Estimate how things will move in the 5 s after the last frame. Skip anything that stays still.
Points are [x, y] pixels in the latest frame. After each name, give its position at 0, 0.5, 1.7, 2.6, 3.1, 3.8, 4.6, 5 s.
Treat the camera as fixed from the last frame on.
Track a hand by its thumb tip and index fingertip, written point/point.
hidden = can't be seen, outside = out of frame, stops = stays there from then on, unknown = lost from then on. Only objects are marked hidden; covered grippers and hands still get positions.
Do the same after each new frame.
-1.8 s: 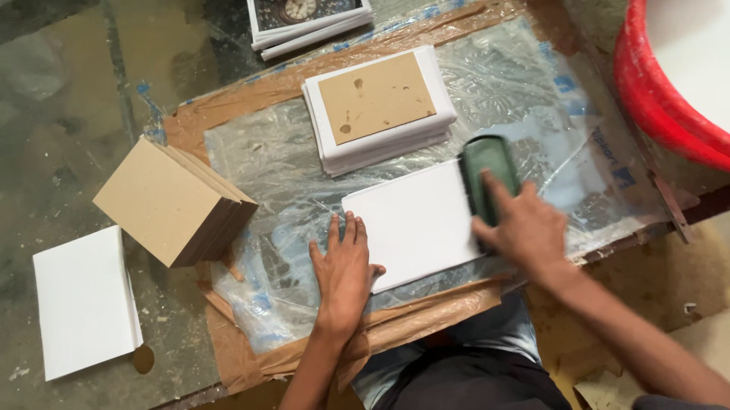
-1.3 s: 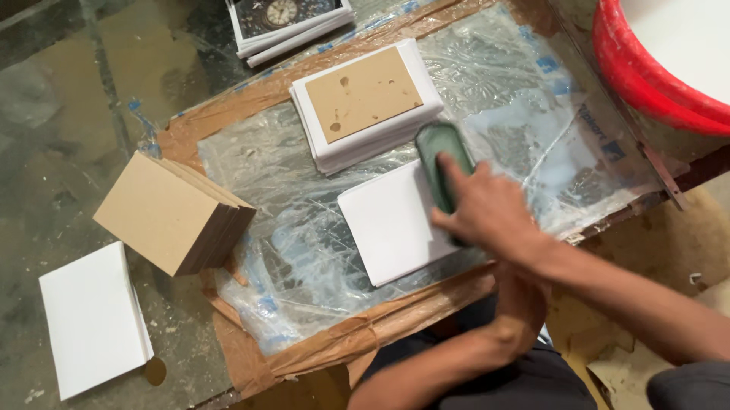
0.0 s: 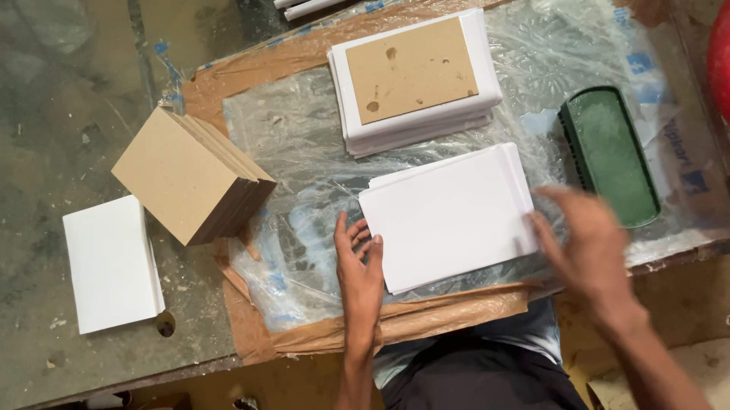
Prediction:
left hand: [377, 239]/[345, 214] [373, 227]/[345, 202] [238, 180]/[203, 204] [318, 197]/[288, 170] [388, 240]/[357, 208] [391, 245]/[373, 217] [389, 243]/[372, 220] [395, 248]/[380, 226]
right hand: [531, 215]/[543, 189] [506, 242]/[514, 202] [508, 257]/[504, 227] [526, 258]/[524, 229] [542, 258]/[544, 224] [537, 261]/[539, 225] [533, 259]/[536, 224] [530, 259]/[533, 224]

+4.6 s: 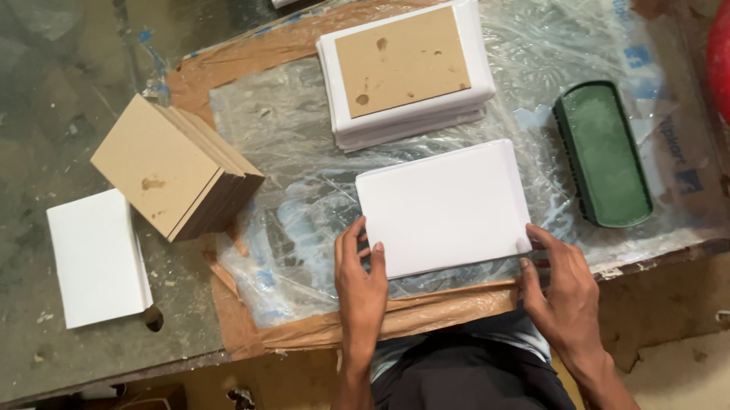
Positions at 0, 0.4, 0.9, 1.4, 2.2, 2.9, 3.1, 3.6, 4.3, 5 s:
brown cardboard piece: [155, 165] [155, 165] [155, 165] [135, 161] [438, 221] [437, 209] [434, 207] [432, 202] [431, 208] [431, 208]
left hand: [379, 244]/[363, 220] [386, 250]/[371, 227] [277, 225]/[242, 204] [181, 150]/[158, 179] [391, 264]/[398, 241] [389, 273]/[410, 235] [390, 271]/[406, 238] [381, 252]/[357, 230] [384, 258]/[357, 237] [378, 261]/[360, 232]
right hand: [526, 263]/[530, 227] [523, 262]/[527, 228] [514, 266]/[519, 233] [507, 264]/[512, 233] [509, 235]/[501, 205] [503, 226]/[495, 198] [503, 216]/[497, 201] [476, 222]/[485, 213] [451, 246]/[449, 220] [454, 244]/[449, 218]

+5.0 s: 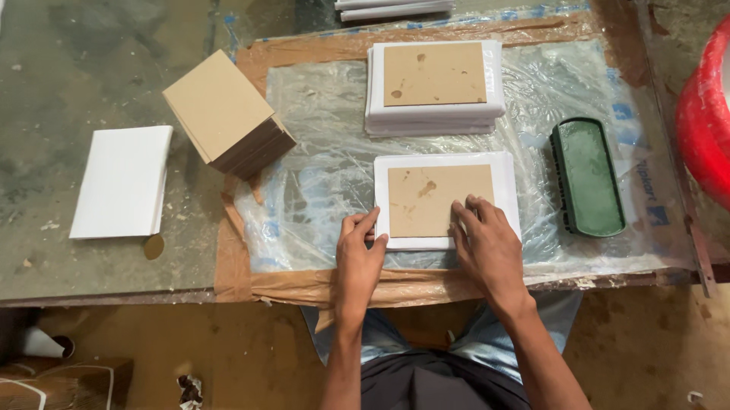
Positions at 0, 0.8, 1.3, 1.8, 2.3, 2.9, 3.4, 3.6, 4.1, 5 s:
green brush: [590, 178] [590, 178] [590, 178] [590, 178] [590, 178] [590, 178] [590, 178] [590, 178] [590, 178] [414, 186]
brown cardboard piece: [440, 200] [440, 200] [440, 200] [440, 200] [441, 202] [443, 196] [450, 184] [447, 165] [434, 64] [435, 70]
white paper sheet: [444, 202] [444, 202] [444, 202] [445, 202] [445, 202] [447, 197] [450, 185] [447, 166] [436, 67] [436, 72]
left hand: [386, 236]/[377, 207] [387, 228]/[381, 211] [388, 227]/[379, 212] [384, 218]/[373, 210] [391, 209]/[382, 216] [412, 217]/[392, 177] [405, 205]/[390, 168] [403, 182]/[392, 140] [399, 78]/[382, 46] [385, 239]/[382, 184]
right hand: [456, 228]/[456, 204] [461, 228]/[459, 203] [460, 230]/[458, 204] [462, 230]/[461, 204] [462, 230]/[462, 205] [479, 232]/[478, 203] [528, 317]/[520, 296] [521, 321]/[511, 301] [549, 314]/[541, 296] [402, 220]/[422, 166]

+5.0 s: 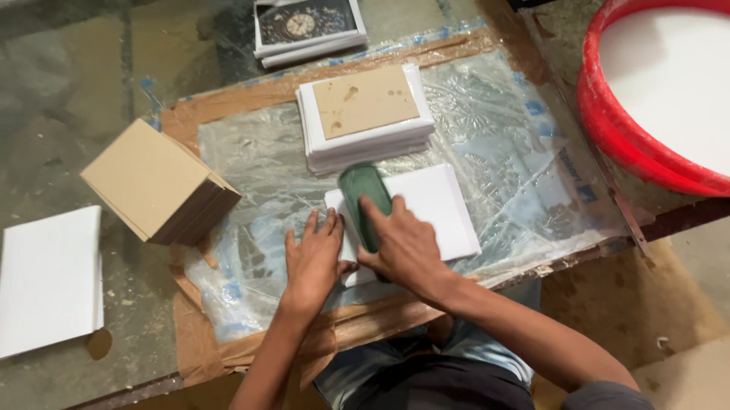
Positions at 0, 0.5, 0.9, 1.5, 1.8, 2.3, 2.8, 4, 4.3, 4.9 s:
green brush: [370, 210] [518, 178] [325, 222] [528, 150] [534, 153] stops
brown cardboard piece: [145, 179] [145, 179] [145, 179] [144, 172] [181, 141] [393, 216] stops
left hand: [354, 267]/[338, 213] [469, 272]/[477, 239] [504, 272]/[503, 240] [213, 152]/[175, 179] [191, 150]/[186, 140] [359, 263]/[379, 234] [364, 277]/[382, 240] [347, 258]/[333, 232] [350, 277]/[348, 255] [353, 261]/[351, 256]
right hand: [366, 245]/[372, 189] [497, 197]/[525, 143] [309, 251]/[323, 194] [512, 183]/[519, 155] [467, 261]/[459, 237] [453, 235]/[445, 214] [454, 239]/[446, 216] [423, 243]/[413, 217] stops

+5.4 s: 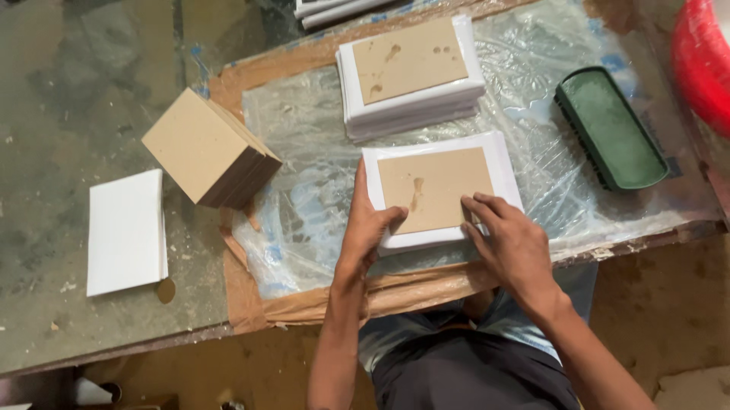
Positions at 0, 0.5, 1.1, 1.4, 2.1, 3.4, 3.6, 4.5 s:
green brush: [613, 129] [613, 129] [613, 129] [613, 129] [613, 129] [574, 105] [538, 131] [551, 157]
brown cardboard piece: [436, 190] [442, 188] [448, 202] [447, 197] [395, 46] [408, 56] stops
white paper sheet: [438, 191] [446, 188] [451, 204] [447, 199] [397, 50] [410, 59] stops
left hand: [404, 213]/[374, 151] [408, 213]/[382, 173] [406, 224]/[376, 181] [402, 220]/[383, 162] [358, 63]/[353, 30] [388, 233]/[383, 181] stops
right hand: [466, 224]/[466, 199] [479, 229]/[474, 206] [506, 223]/[518, 183] [498, 216]/[511, 144] [559, 216]/[577, 185] [545, 119]/[580, 103] [530, 147]/[548, 111] [519, 175]/[545, 118]

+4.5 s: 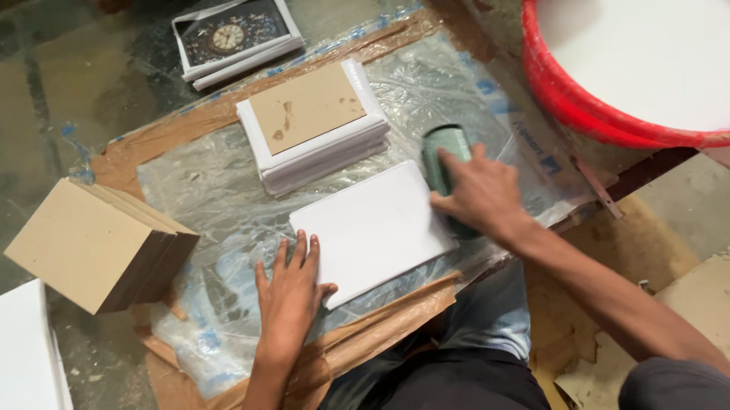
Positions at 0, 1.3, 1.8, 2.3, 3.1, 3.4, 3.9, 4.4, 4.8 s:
green brush: [453, 180] [302, 264] [426, 161] [484, 146] stops
brown cardboard piece: [78, 245] [78, 245] [78, 245] [79, 259] [366, 238] stops
left hand: [334, 288]/[315, 234] [475, 280]/[465, 247] [288, 317]/[254, 292] [139, 229]/[116, 244] [333, 297]/[347, 264] [337, 300]/[348, 266] [338, 309]/[352, 268] [337, 291]/[331, 263] [319, 290]/[302, 272]
right hand: [432, 200]/[438, 146] [289, 289]/[296, 222] [421, 188]/[434, 156] [451, 257]/[456, 217] [421, 232]/[412, 209] [421, 241]/[413, 217] [427, 240]/[414, 217] [426, 240]/[417, 215] [393, 260]/[375, 239]

